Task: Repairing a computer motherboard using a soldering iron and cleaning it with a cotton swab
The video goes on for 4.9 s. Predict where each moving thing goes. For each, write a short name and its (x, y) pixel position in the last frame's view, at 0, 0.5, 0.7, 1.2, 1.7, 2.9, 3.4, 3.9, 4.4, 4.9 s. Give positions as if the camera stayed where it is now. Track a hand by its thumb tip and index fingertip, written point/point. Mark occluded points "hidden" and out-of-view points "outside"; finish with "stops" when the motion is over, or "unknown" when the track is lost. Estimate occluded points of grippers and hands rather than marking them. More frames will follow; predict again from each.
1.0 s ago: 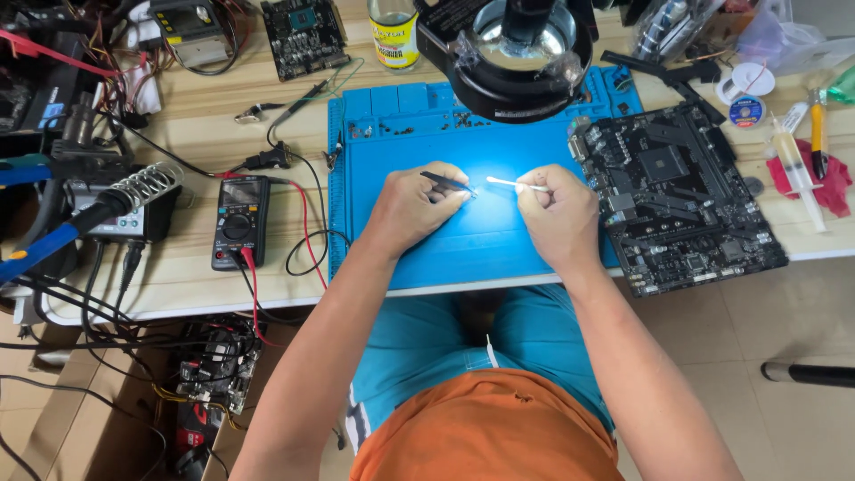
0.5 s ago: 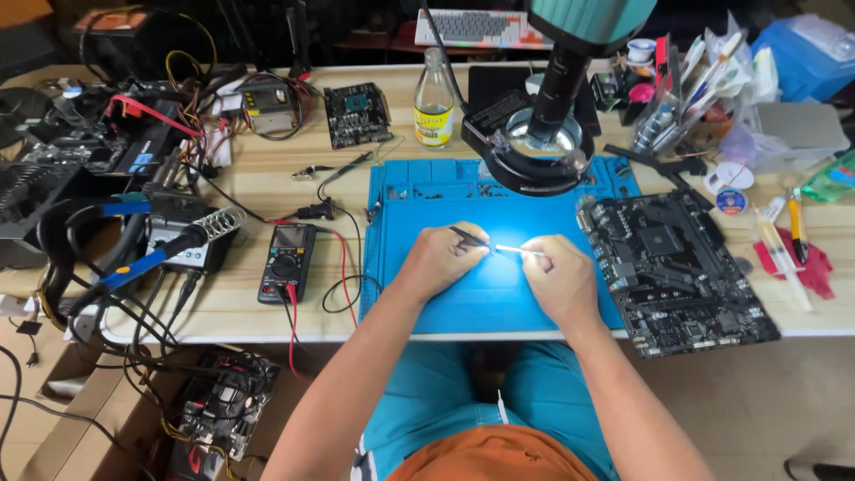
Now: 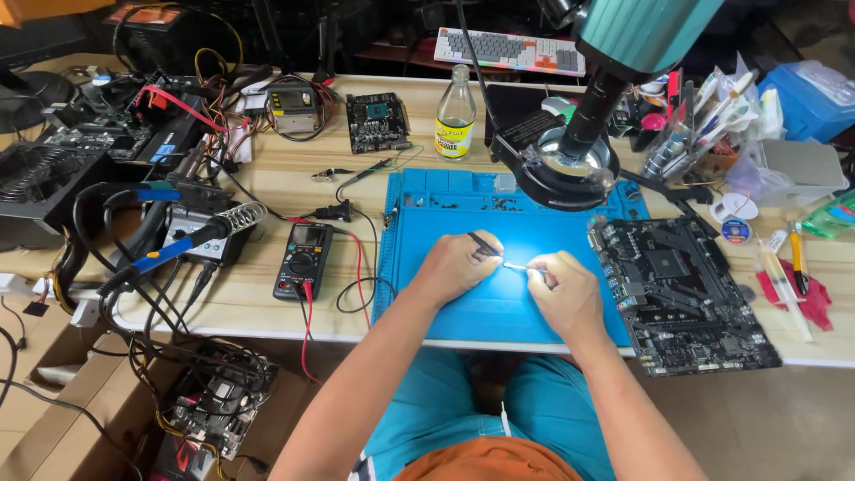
right hand: (535, 273)/(532, 268) (533, 272)/(531, 267) (534, 272)/(532, 266) (536, 272)/(532, 268) (532, 273)/(531, 273) (535, 270)/(542, 282) stops

